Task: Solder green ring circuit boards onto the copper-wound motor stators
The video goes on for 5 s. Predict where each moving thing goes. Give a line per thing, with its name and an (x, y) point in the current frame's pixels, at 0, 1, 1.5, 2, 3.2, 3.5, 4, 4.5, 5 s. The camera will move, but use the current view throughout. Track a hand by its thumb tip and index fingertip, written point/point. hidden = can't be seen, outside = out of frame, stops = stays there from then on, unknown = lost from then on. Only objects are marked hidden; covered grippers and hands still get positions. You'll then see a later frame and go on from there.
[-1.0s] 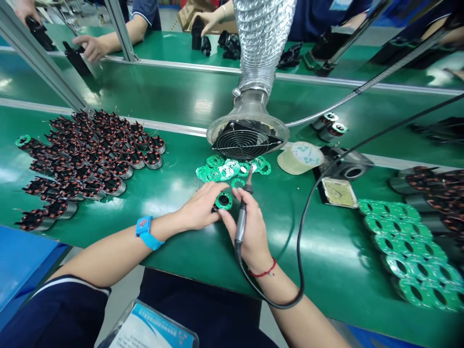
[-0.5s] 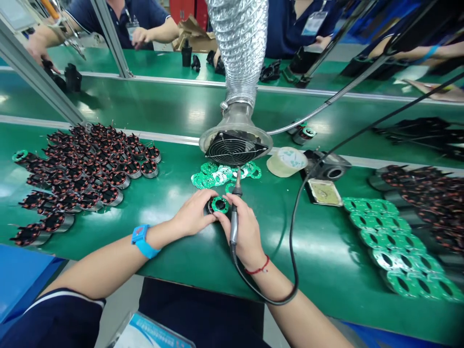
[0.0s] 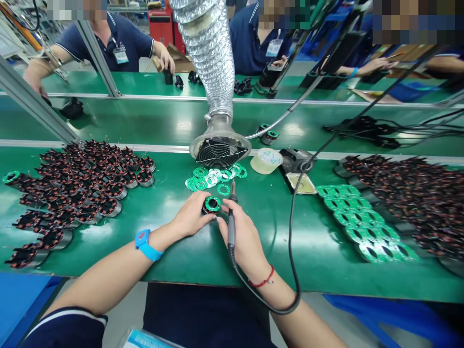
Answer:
soldering iron: (231, 225) (267, 188) (283, 185) (279, 187) (231, 197) (229, 205) (235, 209) (263, 225) (275, 235)
copper-wound stator with green ring board: (212, 205) (212, 161) (220, 114) hidden (200, 134) stops
copper-wound motor stator: (145, 178) (145, 178) (145, 178) (145, 178) (145, 178) (194, 204) (212, 205) stops
green ring circuit board: (224, 189) (224, 189) (224, 189) (224, 189) (222, 189) (221, 199) (225, 204) stops
left hand: (213, 215)/(214, 200) (186, 175)/(179, 164) (202, 123)/(197, 124) (206, 120)/(203, 121) (183, 212)/(181, 195) (192, 215)/(193, 195) (213, 216)/(216, 199) (207, 218)/(212, 203) (210, 215)/(214, 199)
right hand: (220, 217)/(220, 201) (260, 179)/(257, 171) (278, 175)/(274, 165) (276, 175)/(269, 165) (226, 199)/(224, 185) (222, 204)/(219, 190) (229, 210)/(225, 193) (241, 213)/(238, 201) (252, 224)/(247, 220)

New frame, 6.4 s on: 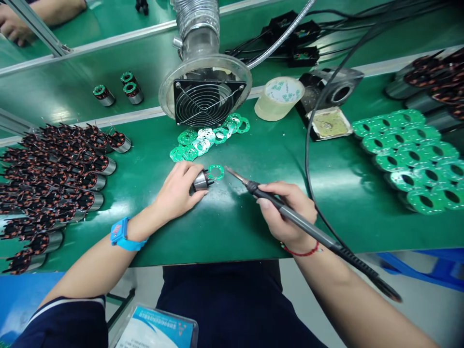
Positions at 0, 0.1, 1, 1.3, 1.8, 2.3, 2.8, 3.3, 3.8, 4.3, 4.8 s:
soldering iron: (290, 215) (293, 213) (274, 217) (310, 170) (270, 179) (253, 185) (241, 199) (241, 182) (219, 185) (237, 197) (236, 195)
copper-wound motor stator: (200, 181) (200, 180) (179, 170) (180, 172) (197, 186) (203, 190) (204, 191) (201, 189) (202, 183) (208, 188) (206, 190)
green ring circuit board: (215, 173) (215, 173) (215, 173) (215, 173) (231, 173) (224, 184) (227, 191) (225, 177) (212, 176) (214, 183) (210, 186)
left hand: (204, 189)/(206, 171) (204, 189)/(206, 171) (193, 175)/(182, 159) (194, 177)/(186, 158) (206, 197)/(204, 174) (209, 203)/(206, 185) (195, 192)/(206, 184) (191, 194)/(204, 185) (203, 189)/(205, 176) (218, 193)/(216, 180) (209, 196)/(217, 182)
right hand: (259, 198)/(257, 192) (262, 197)/(259, 192) (241, 206)/(238, 200) (279, 154)/(281, 141) (248, 165)/(245, 151) (225, 178)/(230, 160) (219, 202)/(223, 178) (214, 189)/(219, 159) (202, 184)/(200, 161) (220, 192)/(217, 170) (218, 194)/(219, 171)

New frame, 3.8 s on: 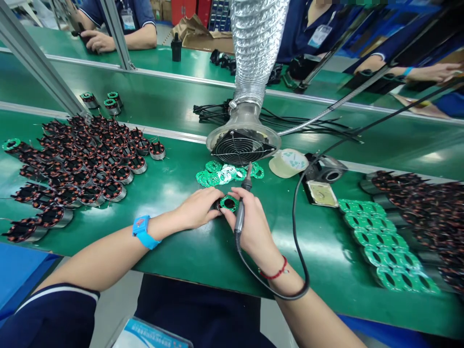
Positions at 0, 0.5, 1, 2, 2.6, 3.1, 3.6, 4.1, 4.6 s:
soldering iron: (241, 213) (252, 228) (253, 225) (251, 216) (248, 218) (246, 219) (249, 234) (298, 236) (300, 239)
left hand: (221, 212)/(226, 201) (236, 219)/(237, 208) (229, 219)/(238, 210) (221, 219)/(225, 200) (209, 194)/(208, 198) (215, 203)/(216, 207) (220, 204)/(219, 205) (213, 201)/(212, 203) (215, 202)/(214, 203)
right hand: (224, 207)/(229, 188) (236, 219)/(240, 200) (235, 220)/(243, 201) (229, 212)/(240, 194) (228, 212)/(238, 194) (226, 215)/(236, 195) (233, 217)/(233, 198) (282, 222)/(258, 214) (274, 223)/(261, 214)

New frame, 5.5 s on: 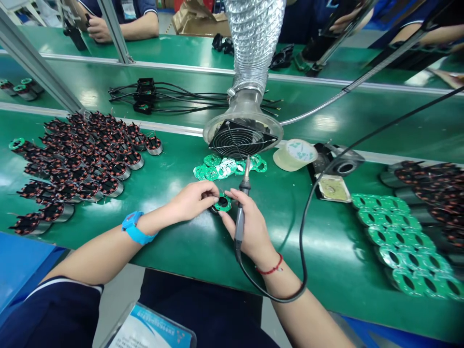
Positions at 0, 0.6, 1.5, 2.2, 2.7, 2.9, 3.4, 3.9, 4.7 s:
soldering iron: (240, 217) (243, 232) (287, 240) (240, 215) (249, 219) (247, 219) (239, 219) (240, 235) (288, 237)
left hand: (215, 198)/(217, 200) (212, 197)/(212, 200) (212, 194)/(211, 200) (207, 205)/(217, 197) (214, 205)/(212, 207) (217, 203)/(217, 198) (217, 200)/(218, 202) (219, 204)/(217, 207) (215, 200)/(210, 207)
right hand: (222, 212)/(230, 189) (227, 211)/(224, 195) (253, 222)/(244, 214) (224, 210)/(228, 187) (224, 209)/(241, 189) (223, 209)/(240, 190) (218, 212)/(231, 191) (225, 215)/(221, 200) (254, 222)/(250, 213)

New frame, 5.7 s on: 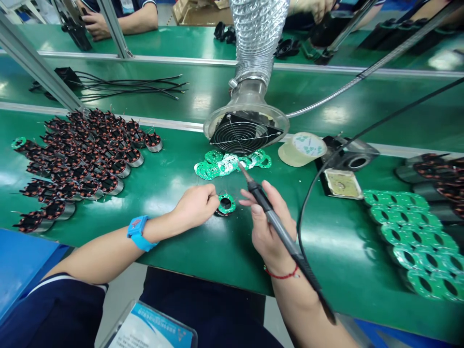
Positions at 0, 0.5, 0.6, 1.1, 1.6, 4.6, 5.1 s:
soldering iron: (276, 222) (249, 215) (249, 218) (243, 216) (240, 214) hidden hidden
copper-wound motor stator: (225, 205) (221, 205) (223, 206) (223, 198) (227, 199) (136, 102) (136, 102)
green ring circuit board: (225, 203) (224, 203) (224, 203) (225, 196) (228, 197) (134, 97) (134, 97)
copper-wound motor stator: (153, 141) (153, 141) (153, 141) (153, 141) (153, 141) hidden (156, 150)
left hand: (214, 197)/(211, 204) (222, 218)/(225, 193) (224, 218)/(227, 194) (222, 209)/(227, 183) (221, 212)/(220, 188) (180, 103)/(168, 90) (169, 162)/(163, 155)
right hand: (252, 205)/(260, 183) (227, 207)/(236, 187) (228, 208)/(235, 189) (223, 208)/(232, 187) (223, 204)/(229, 187) unknown

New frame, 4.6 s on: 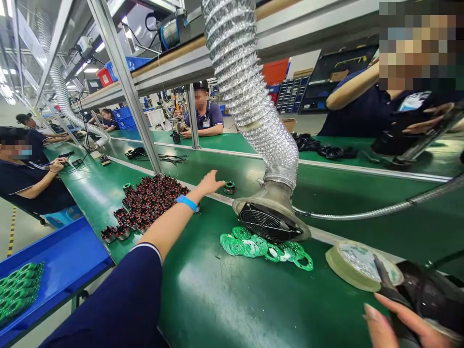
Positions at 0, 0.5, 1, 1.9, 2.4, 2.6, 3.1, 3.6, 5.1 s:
soldering iron: hidden hidden (307, 329) (245, 293) (252, 298) (243, 299) outside outside outside
copper-wound motor stator: hidden (194, 211) (205, 254) (220, 258) (207, 265) (211, 269) (217, 273) stops
small bunch of green ring circuit boards: hidden hidden hidden (246, 263) (241, 268) (237, 272) (240, 278) stops
left hand: (224, 184)/(217, 174) (203, 223)/(201, 216) (206, 265)/(219, 246) (228, 276)/(237, 259) (209, 276)/(227, 269) (212, 282)/(232, 271) (219, 288)/(234, 276) stops

